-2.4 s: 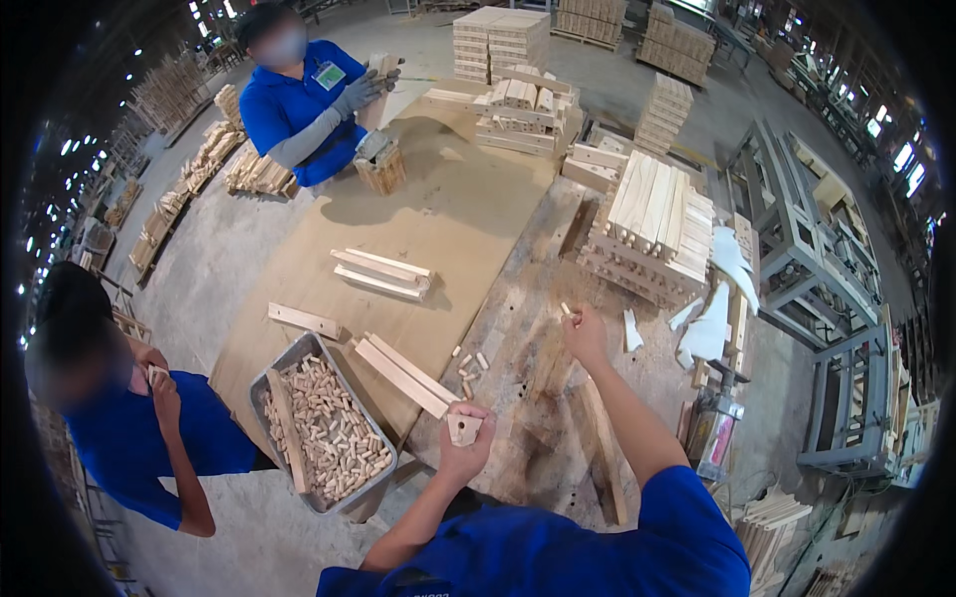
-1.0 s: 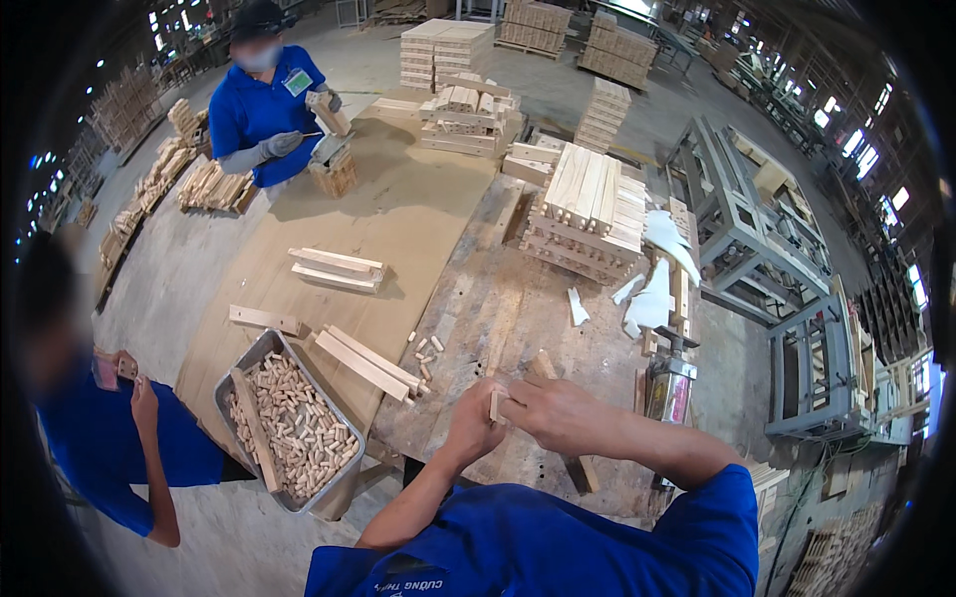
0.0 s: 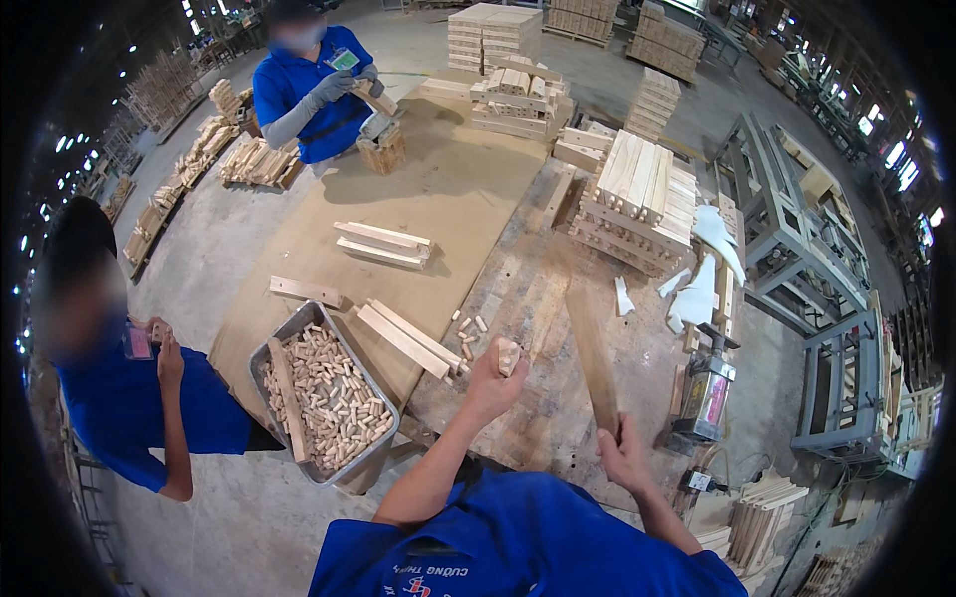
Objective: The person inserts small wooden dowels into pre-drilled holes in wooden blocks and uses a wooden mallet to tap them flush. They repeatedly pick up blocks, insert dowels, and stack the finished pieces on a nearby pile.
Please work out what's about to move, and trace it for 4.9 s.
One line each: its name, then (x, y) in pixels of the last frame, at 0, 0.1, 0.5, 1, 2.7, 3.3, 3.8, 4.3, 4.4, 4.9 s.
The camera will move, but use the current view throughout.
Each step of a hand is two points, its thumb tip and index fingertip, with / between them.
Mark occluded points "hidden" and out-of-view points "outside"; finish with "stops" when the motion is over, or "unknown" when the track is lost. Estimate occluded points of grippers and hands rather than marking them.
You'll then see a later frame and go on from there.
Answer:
long wooden mallet stick: (593, 358) (618, 323) (563, 349) (614, 303) (599, 401) (600, 385) (613, 318) (583, 324) (734, 207) (869, 215)
drilled wooden block: (508, 357) (504, 359) (507, 360) (506, 359) (412, 350) (495, 317) (514, 357) (530, 360) stops
drilled wooden block: (411, 339) (411, 339) (411, 339) (411, 339) (412, 335) (489, 301) (509, 342) (522, 347) stops
left hand: (525, 358)/(515, 353) (523, 361)/(512, 357) (524, 361)/(514, 353) (525, 363)/(514, 351) (415, 360)/(432, 336) (516, 343)/(502, 303) (536, 370)/(523, 334) (548, 373)/(538, 337) stops
right hand: (602, 434)/(607, 422) (624, 417)/(628, 398) (623, 431)/(637, 393) (628, 421)/(643, 387) (616, 455)/(631, 444) (611, 438)/(624, 427) (638, 418)/(658, 392) (652, 420)/(663, 394) (706, 400)/(707, 378) (733, 401)/(716, 377)

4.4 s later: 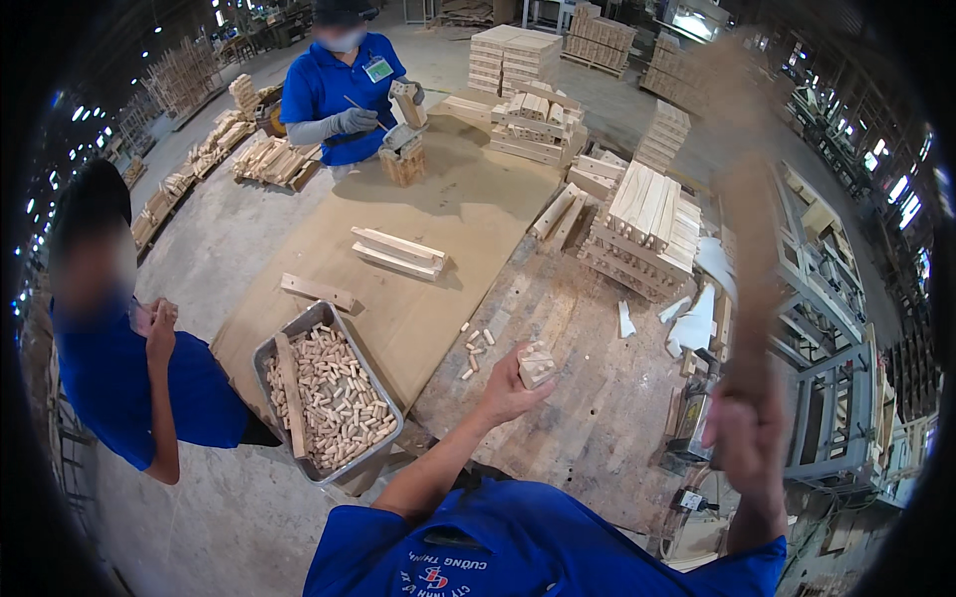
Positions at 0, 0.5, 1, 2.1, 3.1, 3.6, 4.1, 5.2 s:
long wooden mallet stick: (750, 246) (863, 258) (660, 348) (654, 343) (816, 385) (568, 402) (589, 406) (595, 415)
drilled wooden block: (538, 372) (539, 374) (548, 380) (498, 361) (532, 386) (532, 394) (552, 370) (705, 213)
drilled wooden block: (533, 358) (532, 361) (542, 366) (512, 353) (543, 375) (554, 371) (568, 365) (714, 213)
left hand: (558, 386)/(552, 352) (559, 386)/(552, 352) (564, 388)/(557, 353) (506, 336)/(511, 338) (518, 371)/(531, 363) (523, 366)/(543, 365) (545, 346)/(563, 357) (556, 323)/(552, 316)
right hand: (712, 414)/(713, 396) (736, 414)/(722, 394) (637, 441)/(654, 422) (640, 420)/(642, 424) (643, 461)/(656, 438) (615, 461)/(634, 448) (594, 440)/(613, 423) (692, 235)/(714, 237)

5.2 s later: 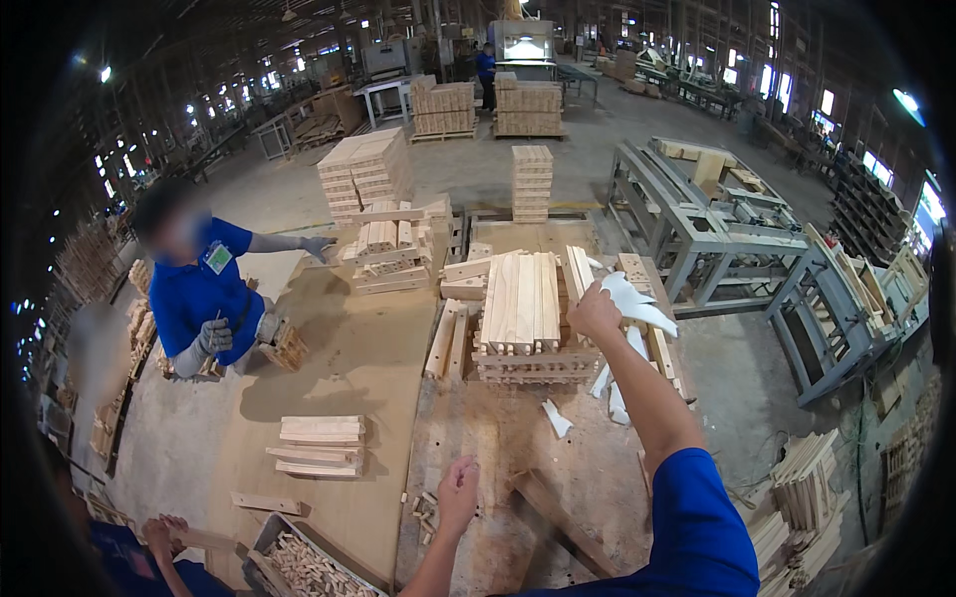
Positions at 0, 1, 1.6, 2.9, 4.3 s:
drilled wooden block: (575, 276) (561, 294) (561, 294) (561, 294) hidden
drilled wooden block: (584, 273) (572, 291) (572, 291) (572, 291) hidden
pair of drilled wooden blocks: (318, 461) (318, 461) (317, 461) (314, 480) (397, 555)
left hand: (476, 467)/(472, 457) (479, 476)/(477, 468) (327, 450)/(323, 434) (336, 487)/(332, 473) (437, 558)/(411, 523)
right hand: (574, 302)/(599, 286) (570, 302)/(577, 296) (604, 479)/(601, 470) (578, 520)/(576, 511) (479, 567)/(464, 530)

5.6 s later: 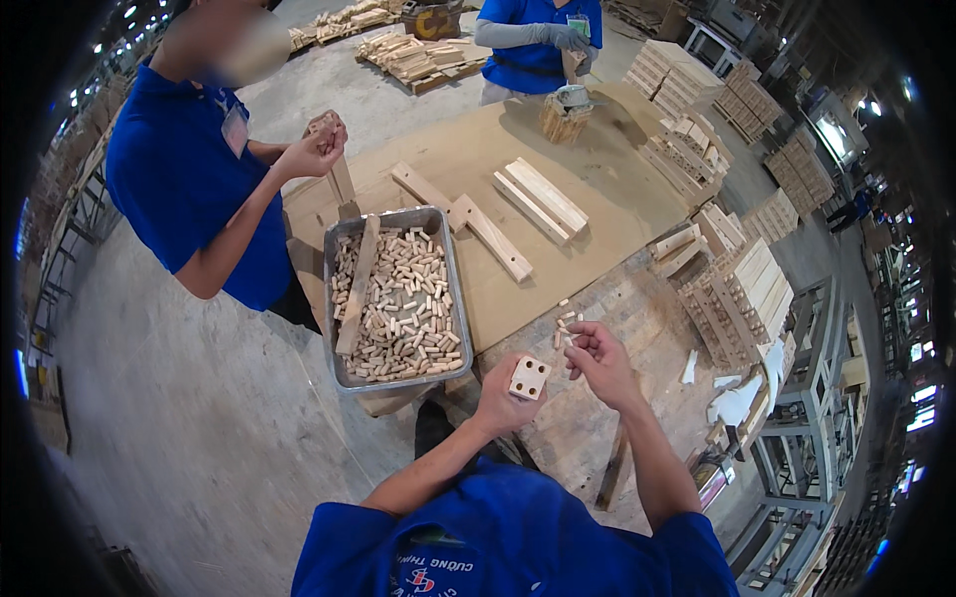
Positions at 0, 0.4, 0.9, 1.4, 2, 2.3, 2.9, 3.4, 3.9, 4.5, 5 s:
pair of drilled wooden blocks: (527, 379) (538, 382) (539, 383) (540, 378) (479, 423) (464, 419) (471, 414) (487, 412) (588, 420) (601, 428) (601, 428)
small wooden dowel: (568, 343) (546, 368) (543, 364) (539, 359) hidden hidden hidden hidden hidden hidden hidden
handful of wooden dowels: hidden hidden hidden hidden hidden hidden (448, 324) (500, 322) (659, 423) (650, 423) (629, 421)
left hand: (545, 385)/(535, 365) (552, 390)/(546, 365) (559, 396)/(556, 364) (552, 386)/(543, 356) (493, 421)/(482, 404) (479, 417)/(466, 399) (486, 414)/(473, 393) (506, 413)/(497, 394) (596, 433)/(600, 407) (606, 440)/(612, 411) (607, 440)/(613, 411)
right hand: (566, 349)/(565, 348) (563, 376)/(551, 363) (579, 382)/(567, 375) (554, 363)/(545, 343) (435, 340)/(430, 327) (420, 361)/(410, 338) (440, 307)/(430, 311) (506, 314)/(488, 305) (657, 420)/(654, 420) (641, 427)/(641, 418) (629, 428)/(638, 420)

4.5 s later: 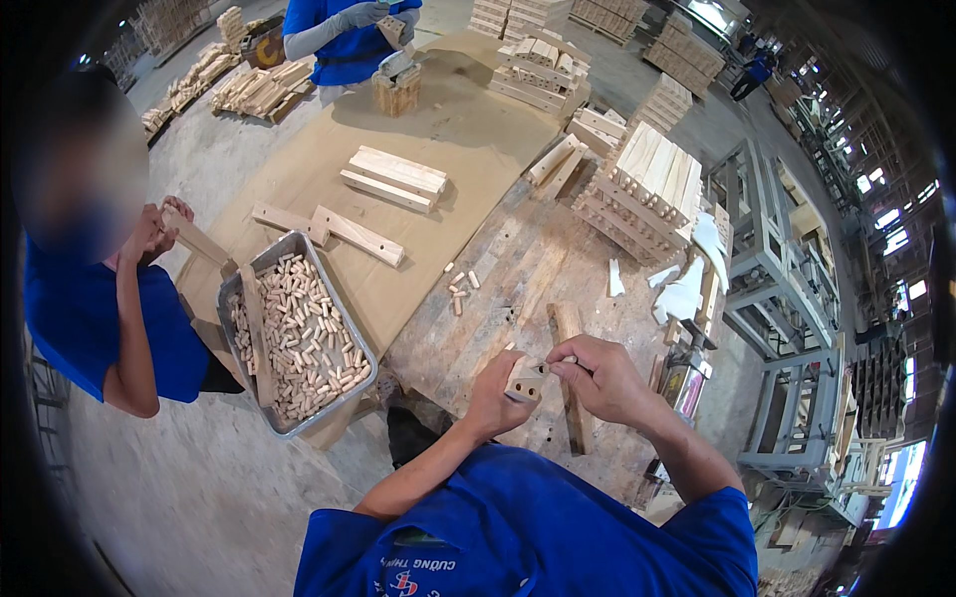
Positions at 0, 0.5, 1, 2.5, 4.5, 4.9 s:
long wooden mallet stick: (572, 384) (572, 384) (572, 384) (572, 384) (581, 359) (561, 356)
handful of wooden dowels: (565, 361) (542, 367) (580, 367) (592, 388) hidden hidden
right hand: (556, 370)/(553, 360) (546, 374)/(551, 363) (582, 371)/(571, 363) (585, 393)/(570, 376) (578, 409)/(592, 393) (613, 431)/(621, 379)

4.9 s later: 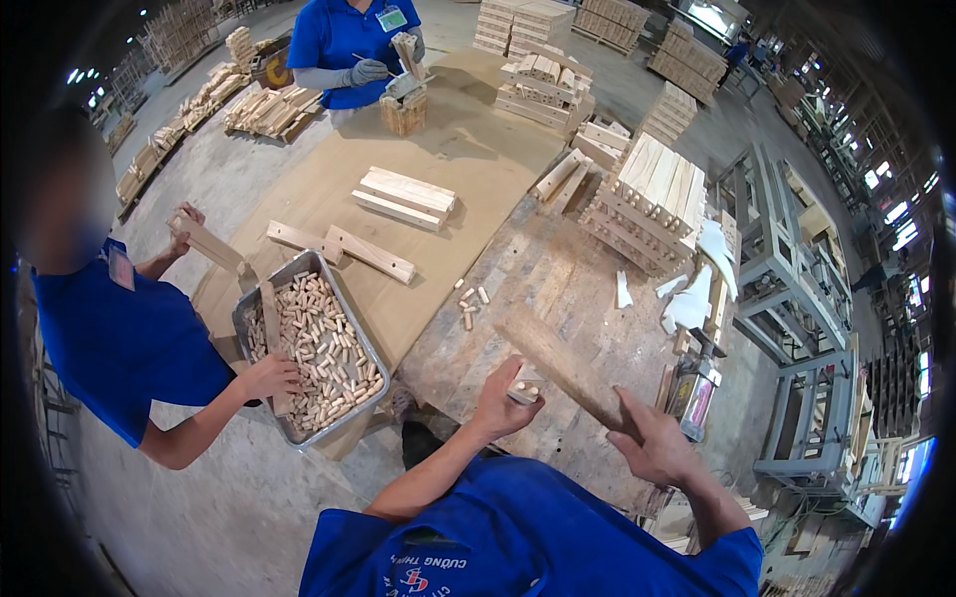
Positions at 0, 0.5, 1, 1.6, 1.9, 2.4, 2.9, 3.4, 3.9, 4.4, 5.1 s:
long wooden mallet stick: (565, 369) (591, 357) (576, 353) (543, 363) stops
pair of drilled wooden blocks: (524, 388) (530, 381) (497, 378) (519, 388) (476, 365) (398, 411) (360, 444) (371, 427) (381, 433) (373, 423) (507, 374)
handful of wooden dowels: hidden hidden hidden hidden hidden hidden hidden (342, 360) (331, 337) (342, 361) (575, 369)
left hand: (539, 394)/(533, 367) (542, 397)/(536, 370) (472, 348)/(481, 345) (486, 373)/(519, 386) (468, 395)/(437, 368) (424, 422)/(406, 401) (387, 448)/(368, 437) (396, 434)/(375, 415) (405, 439)/(386, 427) (396, 430)/(375, 415) (527, 392)/(514, 368)
right hand: (618, 440)/(625, 390) (613, 453)/(628, 392) (587, 407)/(606, 376) (493, 407)/(499, 376) (448, 391)/(454, 354) (391, 360)/(386, 339) (321, 403)/(314, 386) (327, 339)/(321, 353) (325, 345)/(335, 346) (322, 355)/(327, 358) (572, 376)/(574, 366)

